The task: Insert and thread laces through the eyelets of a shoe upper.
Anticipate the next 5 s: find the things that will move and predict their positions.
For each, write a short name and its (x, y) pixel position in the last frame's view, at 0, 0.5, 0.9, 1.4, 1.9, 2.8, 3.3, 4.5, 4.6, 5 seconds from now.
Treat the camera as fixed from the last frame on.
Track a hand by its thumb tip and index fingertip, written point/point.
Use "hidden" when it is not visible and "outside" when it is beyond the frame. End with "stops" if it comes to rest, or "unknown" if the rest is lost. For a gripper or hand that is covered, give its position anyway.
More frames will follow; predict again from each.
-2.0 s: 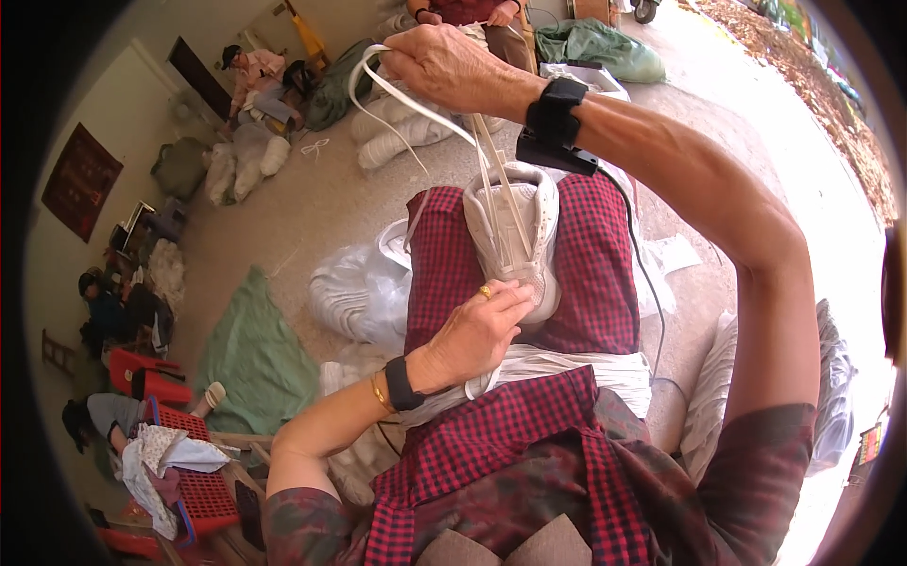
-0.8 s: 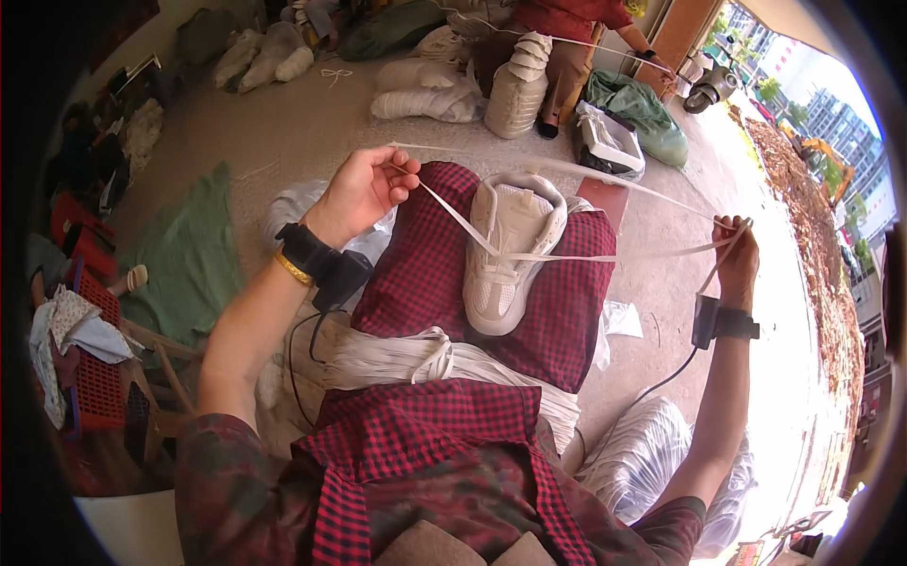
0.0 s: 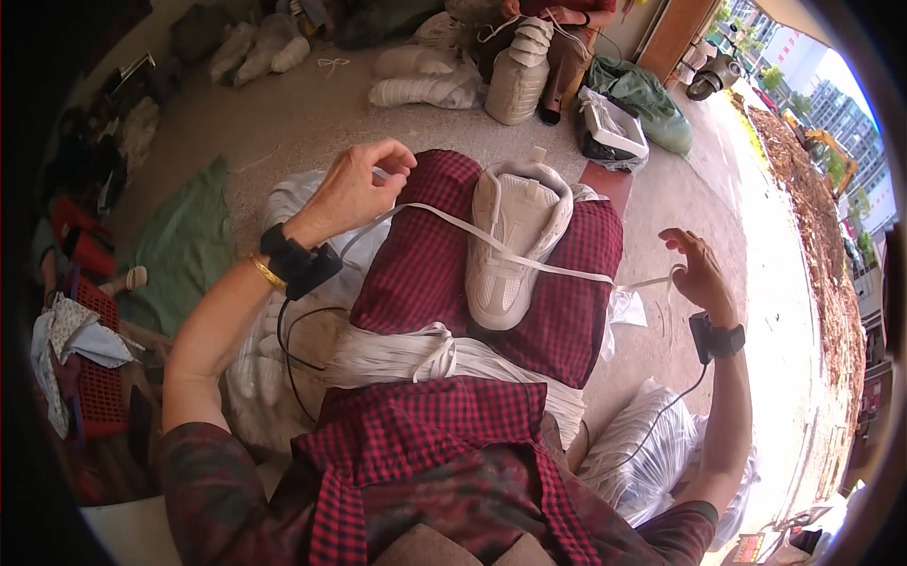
white flat shoelace: (510, 258) (506, 256) (513, 256) (525, 333) (496, 250) (505, 276) (504, 276) (503, 277) (497, 281) (507, 272)
left hand: (398, 175)/(404, 168) (466, 246)/(468, 234) (307, 160)/(316, 150) unknown
right hand: (683, 272)/(666, 238) (544, 282)/(549, 269) (654, 290)/(655, 282) (861, 393)/(868, 377) (800, 312)/(801, 301) (540, 271)/(554, 262) (534, 268)/(545, 265) (553, 269)/(539, 268) (543, 264)/(537, 262) (529, 205)/(514, 220)

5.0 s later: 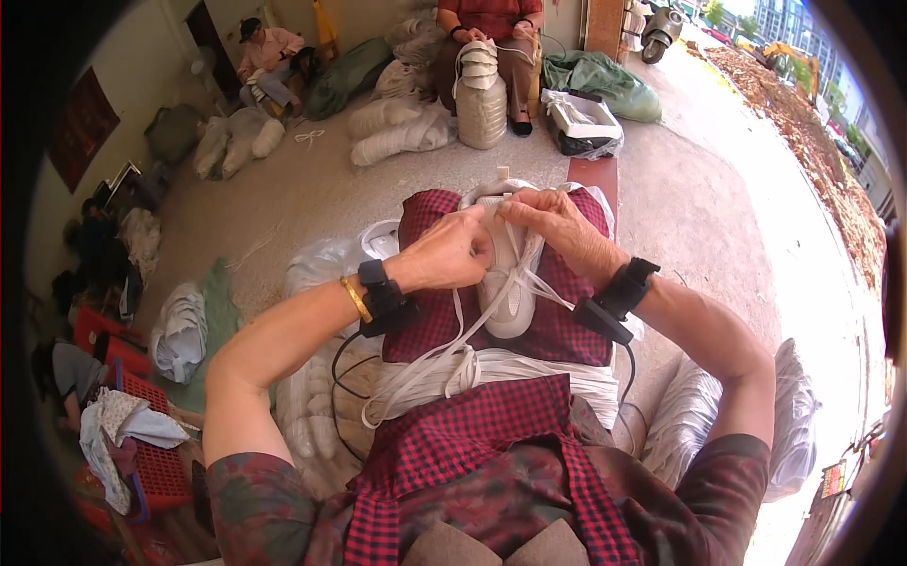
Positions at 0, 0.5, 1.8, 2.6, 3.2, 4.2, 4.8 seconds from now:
left hand: (484, 260)/(481, 260) (513, 229)/(511, 244) (470, 308)/(472, 294) (482, 298)/(467, 261) (475, 290)/(470, 266) (484, 263)/(474, 249) (490, 261)/(477, 256)
right hand: (508, 215)/(501, 232) (515, 205)/(498, 222) (563, 250)/(566, 242) (598, 226)/(603, 214) (543, 287)/(537, 279) (557, 287)/(551, 278) (561, 277)/(567, 272)

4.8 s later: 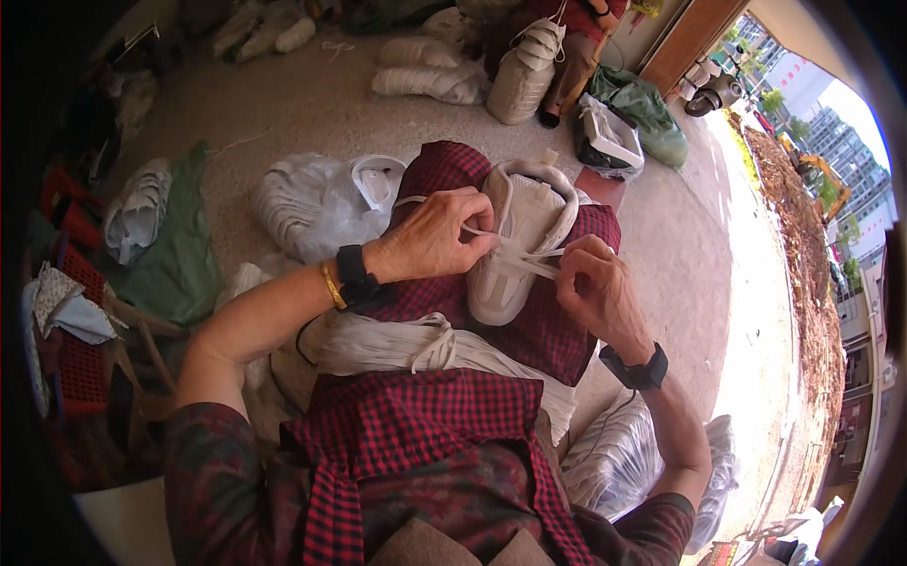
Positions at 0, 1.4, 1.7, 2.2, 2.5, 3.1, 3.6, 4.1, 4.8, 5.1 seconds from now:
white flat shoelace: (516, 255) (512, 243) (510, 240) (509, 247) (545, 257) (525, 269) (507, 252) stops
left hand: (491, 239)/(480, 229) (475, 238)/(485, 218) (473, 232)/(481, 219) (325, 150)/(337, 141) (115, 75)/(123, 59) unknown
right hand: (557, 282)/(565, 279) (592, 247)/(588, 245) (553, 264)/(554, 242) (653, 274)/(656, 272) (812, 340)/(815, 324) (783, 317)/(782, 305) (549, 253)/(550, 245) (547, 262)/(549, 249) (546, 253)/(535, 229) (548, 249)/(536, 225)

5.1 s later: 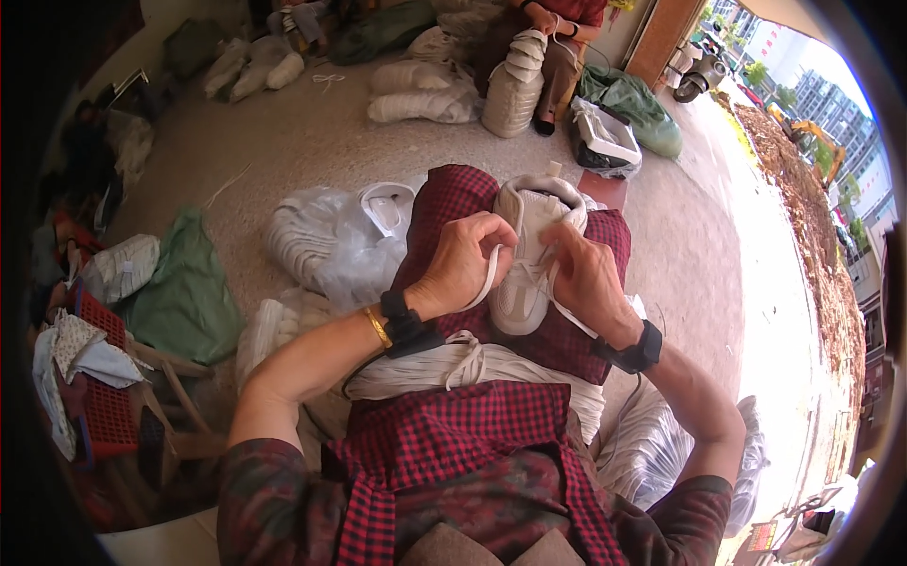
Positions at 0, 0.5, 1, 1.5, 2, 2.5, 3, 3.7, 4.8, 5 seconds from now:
white flat shoelace: (523, 266) (526, 272) (521, 275) (549, 270) (528, 268) (518, 260) (529, 265) (532, 262) (532, 261) (542, 252)
left hand: (506, 252)/(509, 240) (497, 246)/(502, 239) (495, 247)/(491, 248) (546, 241)/(540, 251) (538, 182)/(544, 200) (274, 123)/(276, 122) (497, 275)/(495, 259) (498, 239)/(496, 227) (500, 278)/(490, 254) (503, 276)/(497, 243)
right hand: (564, 258)/(550, 237) (563, 268)/(553, 252) (555, 264)/(548, 258) (568, 207)/(543, 221) (536, 251)/(531, 240) (728, 262)/(719, 260) (562, 305)/(549, 284) (572, 287)/(566, 258) (573, 252)/(575, 247) (648, 216)/(647, 207)

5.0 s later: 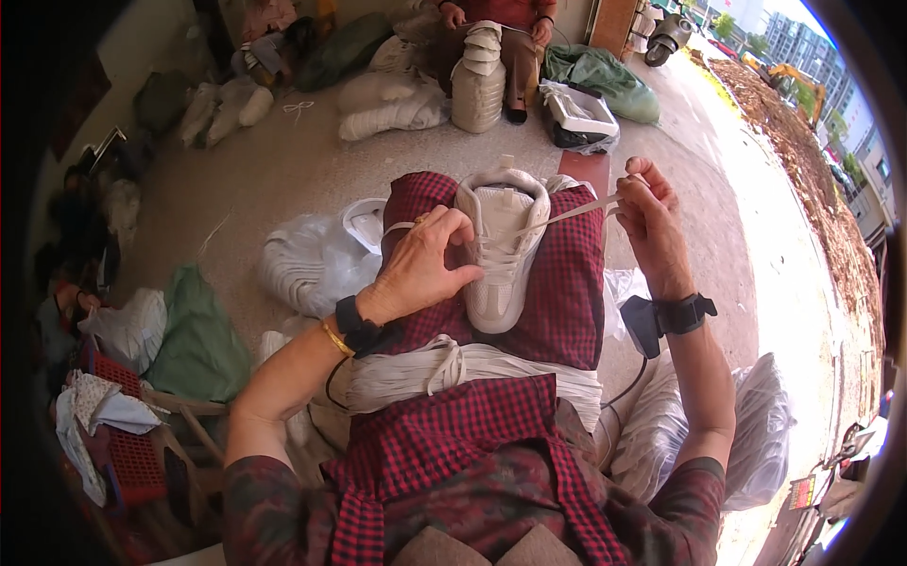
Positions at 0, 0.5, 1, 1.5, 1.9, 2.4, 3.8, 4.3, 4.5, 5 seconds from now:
white flat shoelace: (507, 243) (496, 247) (496, 250) (498, 249) (507, 262) (506, 262) (490, 259) (491, 256) (492, 256) (487, 264)
left hand: (475, 274)/(462, 243) (458, 245)/(451, 230) (447, 241)/(445, 233) (178, 186)/(182, 174) (69, 208)/(70, 191) (101, 178)/(102, 160) (455, 237)/(461, 231) (462, 247)/(461, 228) (468, 243)/(464, 215) (459, 251)/(466, 230)
right hand: (612, 186)/(611, 177) (535, 255)/(533, 232) (544, 257)/(539, 246) (744, 243)/(740, 236) (850, 252)/(852, 237) (789, 231)/(791, 217) (527, 253)/(529, 244) (526, 253)/(532, 245) (525, 253)/(532, 247) (496, 225)/(487, 215)

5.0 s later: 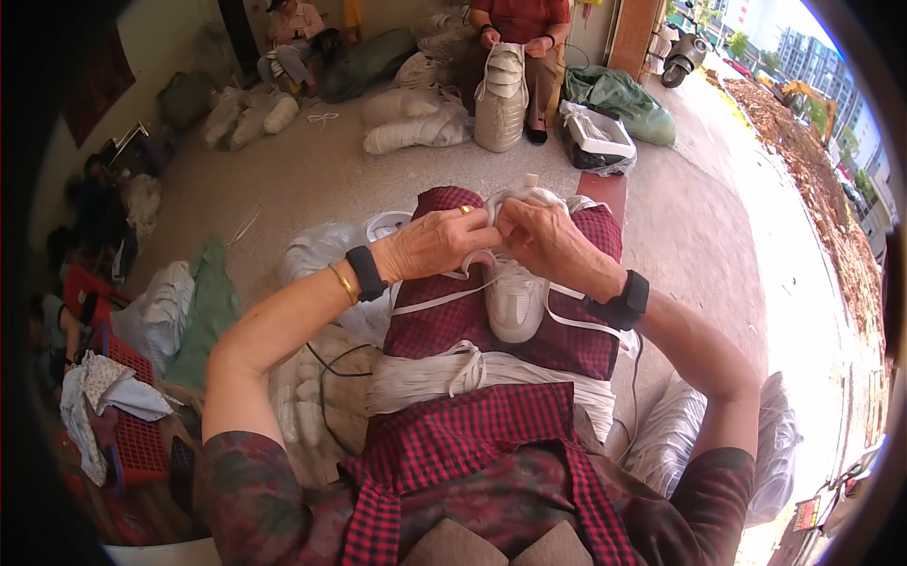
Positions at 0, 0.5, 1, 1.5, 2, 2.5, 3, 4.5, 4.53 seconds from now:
white flat shoelace: (510, 276) (516, 274) (558, 281) (528, 283) (525, 287) (526, 288) (514, 273) (533, 281) (531, 282)
left hand: (484, 263)/(491, 243) (479, 248)/(494, 235) (598, 231)/(594, 232) (494, 255)/(497, 249) (497, 261)/(496, 255) (510, 257)/(515, 247) (509, 249)/(501, 236) (529, 255)/(535, 250) (528, 258)/(533, 252)
right hand: (520, 239)/(512, 229) (552, 227)/(550, 215) (617, 221)/(629, 206) (534, 224)/(535, 204) (537, 234)/(532, 212) (548, 239)/(543, 212) (536, 259)/(530, 237) (552, 278)/(554, 253) (552, 278)/(554, 254)

